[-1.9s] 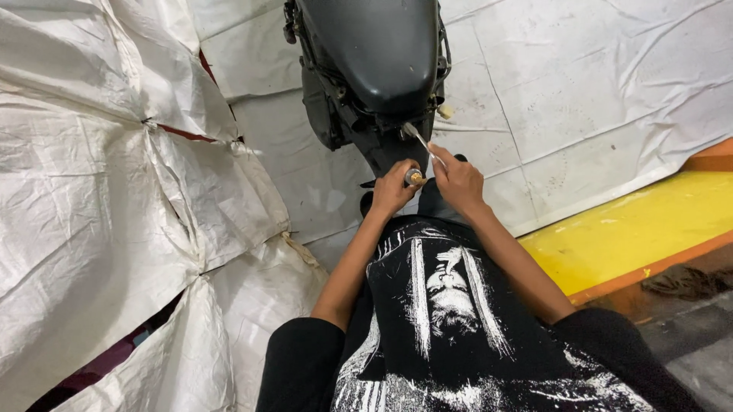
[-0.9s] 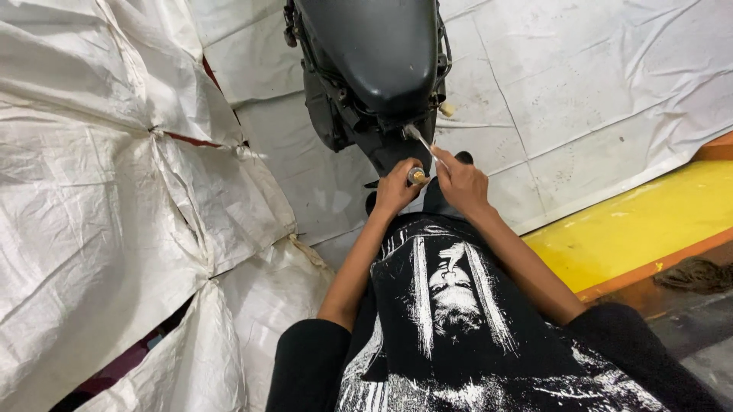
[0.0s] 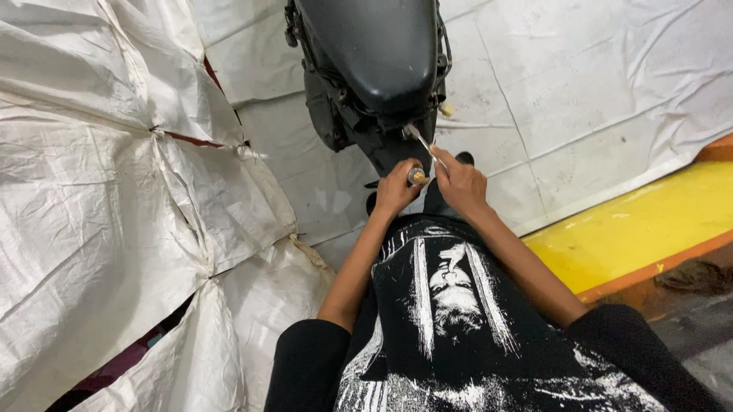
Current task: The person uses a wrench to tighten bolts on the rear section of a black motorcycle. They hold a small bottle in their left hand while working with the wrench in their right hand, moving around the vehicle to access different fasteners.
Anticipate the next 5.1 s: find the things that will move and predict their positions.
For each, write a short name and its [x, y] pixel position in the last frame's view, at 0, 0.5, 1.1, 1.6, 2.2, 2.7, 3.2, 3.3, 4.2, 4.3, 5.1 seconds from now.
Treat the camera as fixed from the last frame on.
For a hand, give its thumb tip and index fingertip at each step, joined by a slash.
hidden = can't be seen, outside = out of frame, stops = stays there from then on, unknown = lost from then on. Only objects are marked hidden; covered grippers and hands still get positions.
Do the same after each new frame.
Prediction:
slim silver wrench-like tool: [427, 145] [428, 143] [438, 134] [446, 131] [445, 129] [442, 127] [452, 132] stops
left hand: [424, 184]/[421, 167] [429, 183]/[424, 168] [441, 170]/[427, 161] [443, 159]/[428, 160] [442, 159]/[427, 160] [443, 168]/[429, 158] stops
right hand: [439, 165]/[432, 151] [440, 160]/[433, 146] [455, 145]/[442, 135] [470, 135]/[450, 129] [466, 131]/[446, 126] [462, 138]/[447, 130] [475, 136]/[459, 130] [470, 135]/[453, 128] stops

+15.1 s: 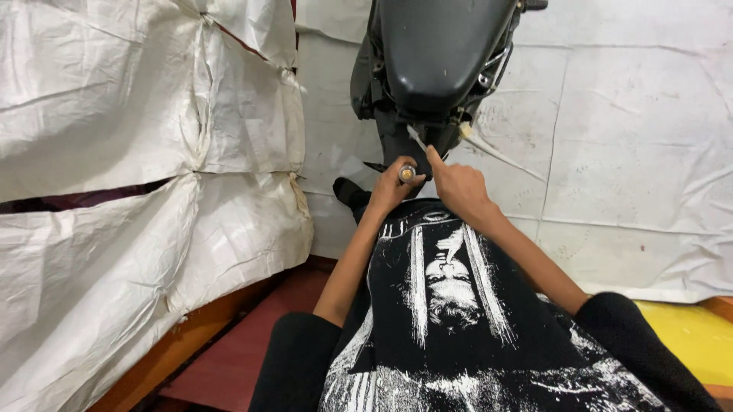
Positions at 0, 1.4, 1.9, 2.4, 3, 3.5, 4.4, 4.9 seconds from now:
slim silver wrench-like tool: [424, 148] [430, 140] [415, 147] [398, 154] [390, 125] [358, 78] [364, 63] [369, 77]
small clear bottle with gold cap: [407, 174] [395, 176] [314, 160] [286, 157] [330, 109] [310, 70] [273, 0] [274, 2]
left hand: [423, 181]/[414, 165] [415, 181]/[405, 169] [320, 149]/[319, 140] [262, 111]/[293, 142] [342, 74]/[343, 107] [331, 17]/[319, 45] [286, 19]/[284, 13] [288, 21]/[283, 18]
right hand: [440, 172]/[430, 147] [440, 162]/[442, 155] [409, 168]/[414, 166] [392, 173]/[400, 174] [390, 143]/[392, 138] [346, 93]/[353, 96] [344, 75]/[347, 77] [348, 85]/[349, 85]

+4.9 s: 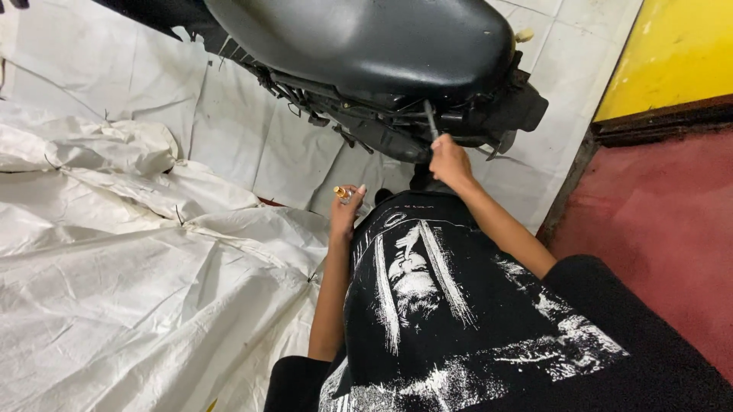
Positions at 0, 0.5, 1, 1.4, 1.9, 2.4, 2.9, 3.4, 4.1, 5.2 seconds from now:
slim silver wrench-like tool: [433, 126] [434, 128] [416, 129] [424, 128] [416, 127] [435, 124] [447, 128] [447, 138] [455, 133] [465, 129]
small clear bottle with gold cap: [345, 196] [356, 202] [353, 204] [351, 205] [347, 206] [346, 207] [346, 206] [346, 208] [356, 211] [376, 180]
left hand: [365, 188]/[358, 193] [378, 199]/[369, 200] [376, 201]/[368, 204] [372, 202]/[364, 205] [369, 202]/[361, 206] [368, 203]/[361, 206] [368, 203]/[360, 205] [368, 205]/[360, 208] [376, 210]/[369, 212] [399, 178]/[388, 181]
right hand: [435, 148]/[431, 149] [439, 149]/[436, 150] [422, 149]/[420, 152] [428, 150]/[427, 150] [421, 145]/[420, 146] [435, 147]/[431, 145] [448, 151]/[442, 150] [451, 155]/[446, 160] [460, 152]/[456, 156] [480, 139]/[475, 139]

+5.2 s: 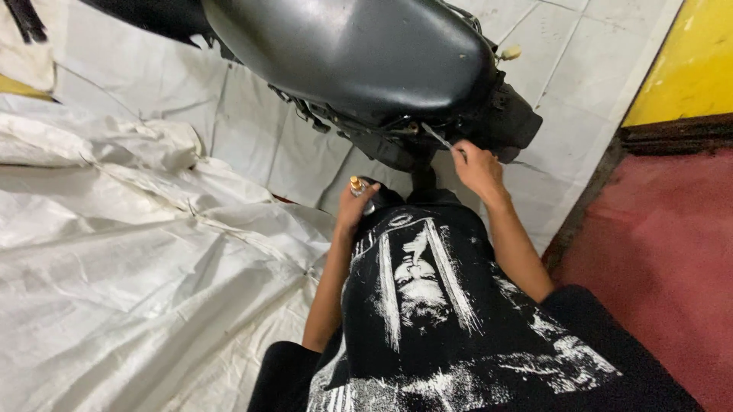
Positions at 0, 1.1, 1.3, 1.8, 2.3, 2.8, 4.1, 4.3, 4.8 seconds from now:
slim silver wrench-like tool: [444, 141] [450, 140] [440, 140] [448, 142] [452, 137] [460, 140] stops
small clear bottle with gold cap: [359, 188] [372, 188] [372, 186] [371, 188] [374, 189] [378, 191] [376, 183] stops
left hand: [381, 187]/[371, 189] [393, 187]/[383, 185] [394, 187]/[384, 185] [391, 187]/[382, 185] [396, 189]/[386, 186] stops
right hand: [458, 152]/[456, 150] [466, 156]/[462, 152] [449, 154]/[446, 151] [460, 157]/[460, 155] [466, 143]/[468, 141] [479, 150]/[476, 148] stops

